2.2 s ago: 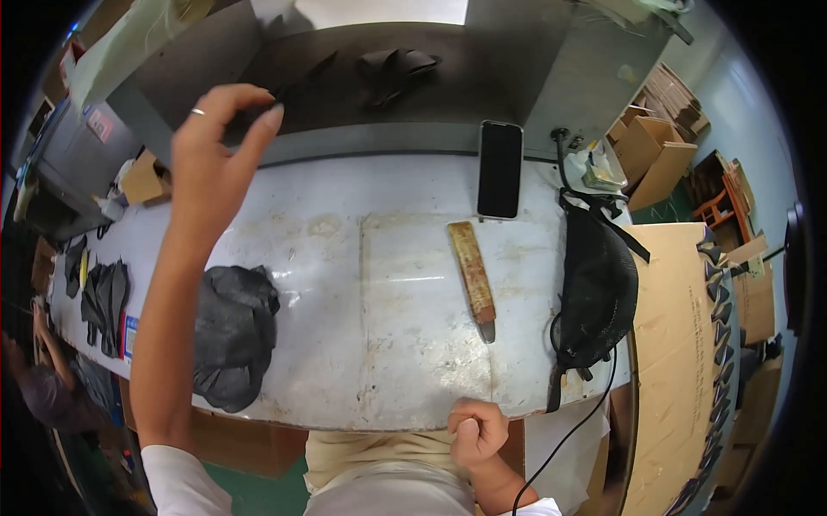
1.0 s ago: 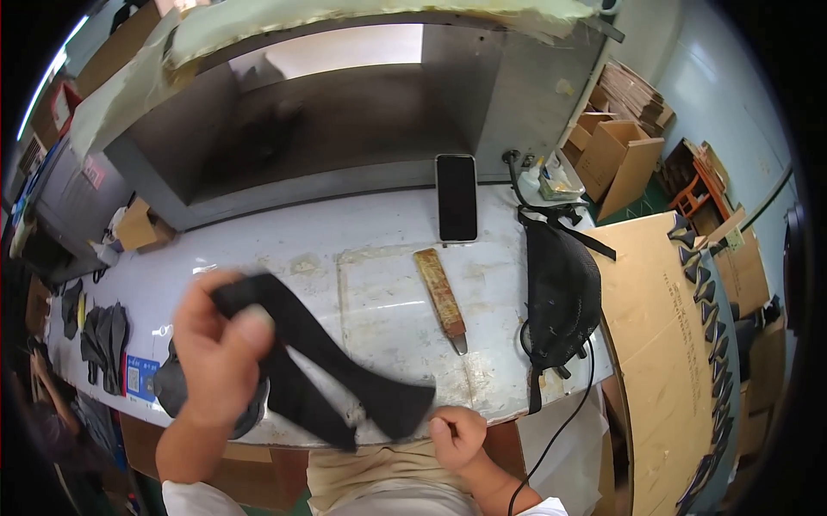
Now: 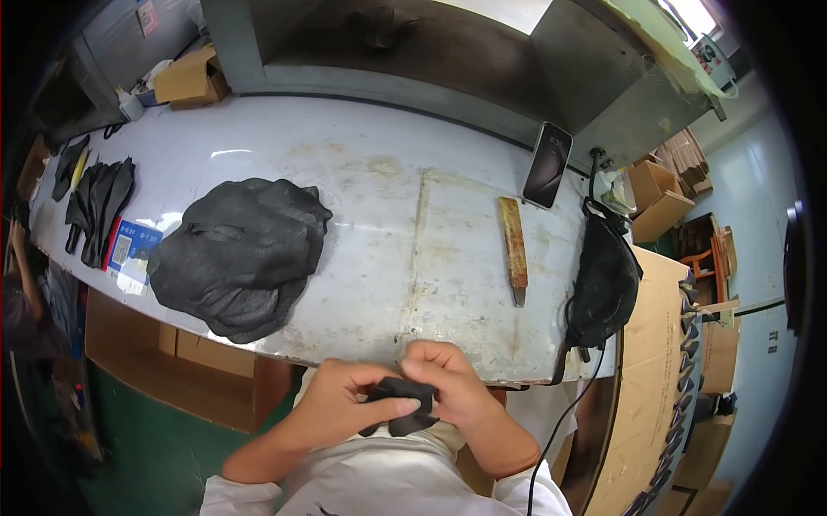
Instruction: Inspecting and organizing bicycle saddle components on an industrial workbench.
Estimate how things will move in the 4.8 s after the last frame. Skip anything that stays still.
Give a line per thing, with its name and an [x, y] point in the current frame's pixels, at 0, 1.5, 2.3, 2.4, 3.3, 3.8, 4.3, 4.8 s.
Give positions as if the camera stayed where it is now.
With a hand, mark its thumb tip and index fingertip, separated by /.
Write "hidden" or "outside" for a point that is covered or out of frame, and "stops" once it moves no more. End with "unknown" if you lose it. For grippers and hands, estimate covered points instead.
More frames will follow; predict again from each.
black saddle cover with central slot: [401, 405] [418, 428] [392, 412] [390, 404] [403, 397] [435, 381] [406, 422] [401, 431]
left hand: [410, 406]/[405, 397] [389, 367]/[395, 355] [374, 353]/[378, 343] [369, 352]/[374, 340] [362, 355]/[368, 340] [419, 366]/[408, 376] [431, 362]/[413, 378] [432, 370]/[411, 394]
right hand: [405, 370]/[416, 389] [415, 391]/[399, 405] [394, 434]/[402, 438] [393, 438]/[402, 439] [453, 405]/[419, 424] [422, 398]/[426, 376] [451, 391]/[438, 373] [458, 368]/[443, 355]

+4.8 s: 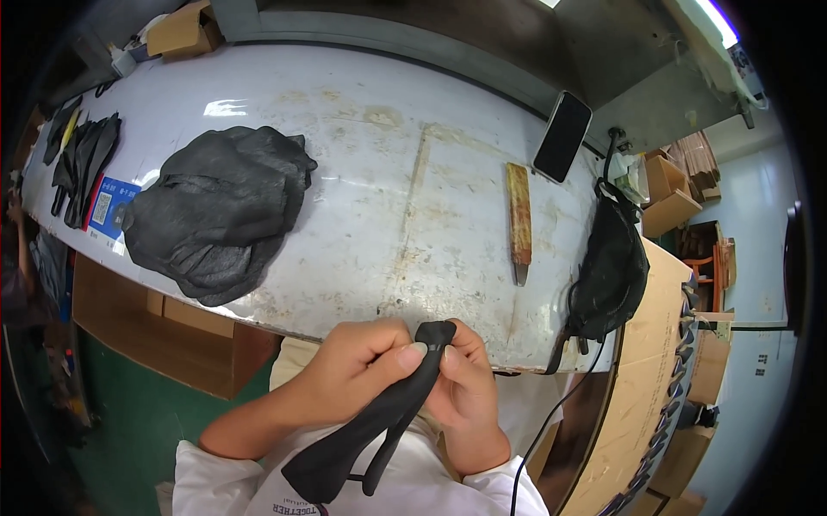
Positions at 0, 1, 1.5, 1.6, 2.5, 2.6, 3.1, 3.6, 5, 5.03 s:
black saddle cover with central slot: [375, 419] [380, 348] [401, 309] [376, 310] [262, 353] [257, 349] [258, 355] [279, 363] [284, 399] [290, 398]
left hand: [416, 352]/[390, 376] [387, 314]/[365, 320] [421, 397]/[427, 393] [413, 394]/[407, 405] [307, 361]/[313, 363] [295, 362]/[306, 362] [261, 369]/[284, 359] [326, 394]/[320, 373] [331, 407]/[332, 385] [343, 402]/[343, 380]
right hand: [447, 351]/[431, 335] [419, 373]/[397, 325] [437, 347]/[427, 303] [423, 342]/[408, 301] [379, 313]/[369, 250] [369, 301]/[339, 251] [363, 328]/[366, 285] [362, 328]/[371, 327] [393, 341]/[374, 376] [407, 336]/[381, 374]

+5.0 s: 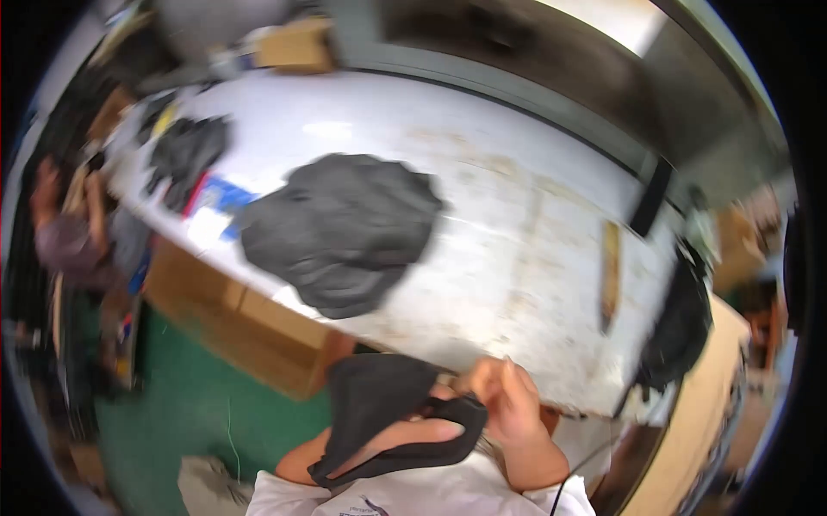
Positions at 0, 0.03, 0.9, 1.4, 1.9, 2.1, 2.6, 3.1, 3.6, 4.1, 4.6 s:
black saddle cover with central slot: [388, 413] [395, 413] [466, 423] [453, 405] [464, 390] [463, 386] [491, 402] [473, 367] [422, 386] [421, 404] [533, 392]
left hand: [433, 425]/[434, 406] [445, 422]/[446, 402] [482, 400]/[495, 393] [484, 370]/[492, 371] [481, 351]/[492, 353] [473, 339]/[491, 356] [424, 326]/[461, 335] [454, 350]/[443, 353] [431, 396]/[407, 385] [412, 402]/[407, 410] [479, 397]/[456, 413]
right hand: [500, 373]/[474, 402] [514, 370]/[481, 401] [515, 388]/[505, 403] [513, 393]/[502, 414] [518, 389]/[491, 388] [482, 409]/[488, 401] [570, 403]/[532, 398] [546, 389]/[557, 369] [439, 401]/[457, 341] [438, 406]/[454, 340] [472, 429]/[507, 371]

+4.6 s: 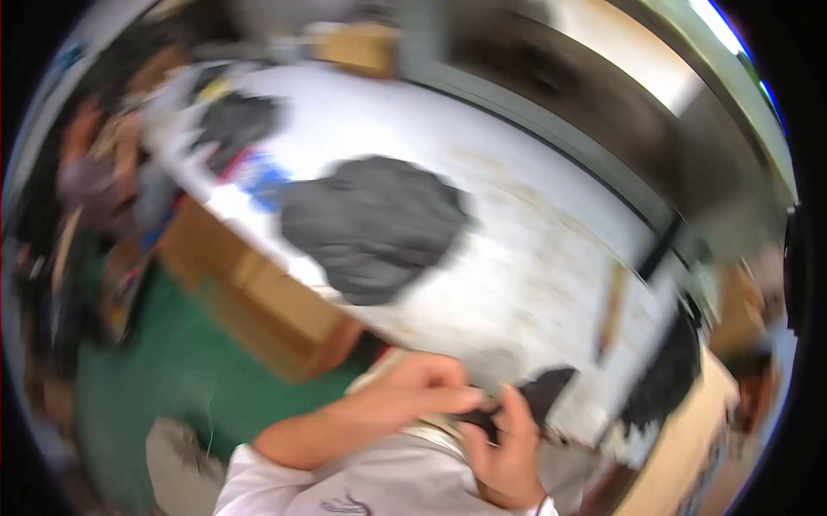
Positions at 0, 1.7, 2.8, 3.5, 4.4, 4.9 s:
black saddle cover with central slot: [523, 402] [479, 432] [519, 414] [511, 421] [268, 287] [268, 287]
left hand: [474, 396]/[449, 409] [496, 381]/[478, 401] [531, 421]/[528, 398] [470, 396]/[477, 422] [255, 349]/[268, 343] [258, 262]/[268, 259]
right hand: [460, 429]/[503, 379] [509, 413]/[546, 365] [572, 381]/[579, 355] [619, 402]/[591, 393] [550, 412]/[505, 356] [532, 398]/[495, 373]

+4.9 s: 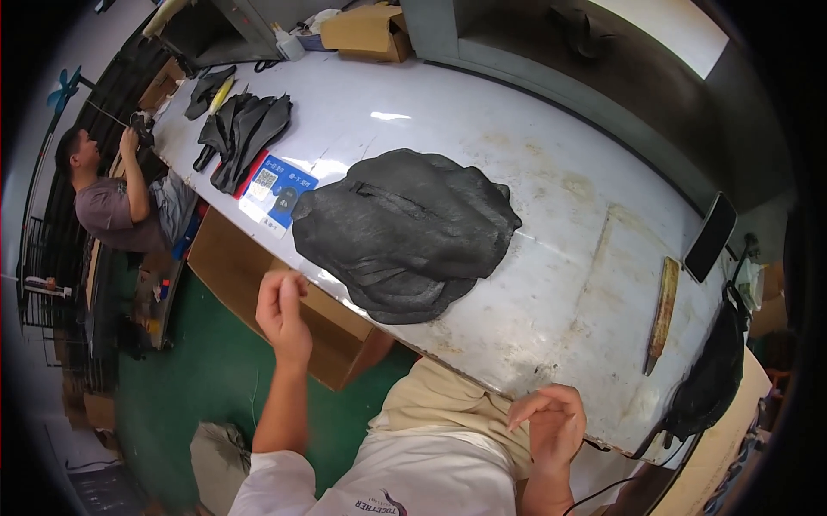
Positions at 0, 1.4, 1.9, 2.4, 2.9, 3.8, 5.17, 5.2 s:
black waist bag with straps: [711, 372] [711, 372] [711, 372] [711, 372] [711, 372] [711, 372] outside outside
left hand: [281, 284]/[291, 278] [499, 356]/[496, 356] [490, 349]/[491, 348] [476, 334]/[472, 330] [476, 316]/[467, 303] [474, 323]/[467, 323] [483, 344]/[479, 342] [483, 343]/[479, 339]
right hand: [582, 419]/[544, 390] outside [512, 505]/outside [569, 466]/[566, 464] [621, 387]/[618, 381] [704, 444]/[704, 441] unknown

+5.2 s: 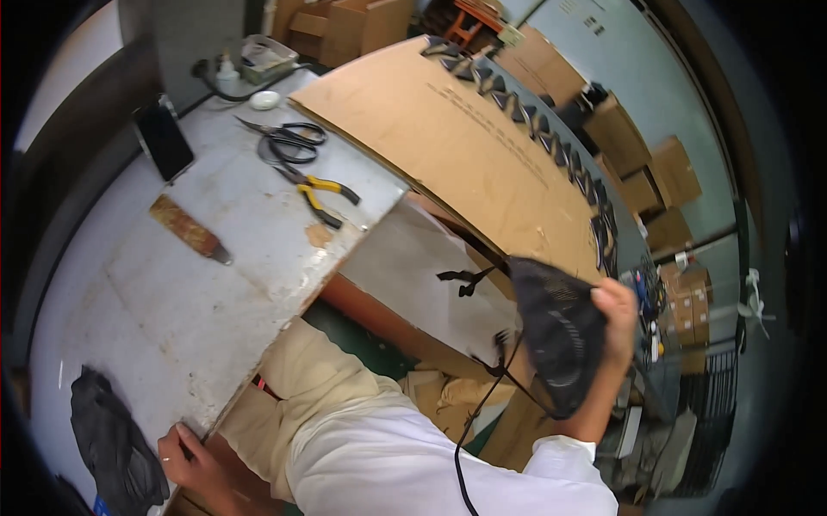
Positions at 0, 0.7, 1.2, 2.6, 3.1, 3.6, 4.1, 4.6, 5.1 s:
black waist bag with straps: [560, 333] [449, 324] [429, 327] hidden hidden hidden [424, 314] stops
left hand: [180, 429]/[180, 430] [176, 432]/[177, 432] [179, 432]/[180, 435] [194, 416]/[192, 426] [203, 398]/[198, 409] [204, 399]/[206, 411] [183, 422]/[183, 420] [206, 357]/[200, 356] [184, 358]/[182, 361]
right hand: [598, 291]/[599, 291] [469, 328]/[467, 330] [448, 333]/[449, 336] unknown

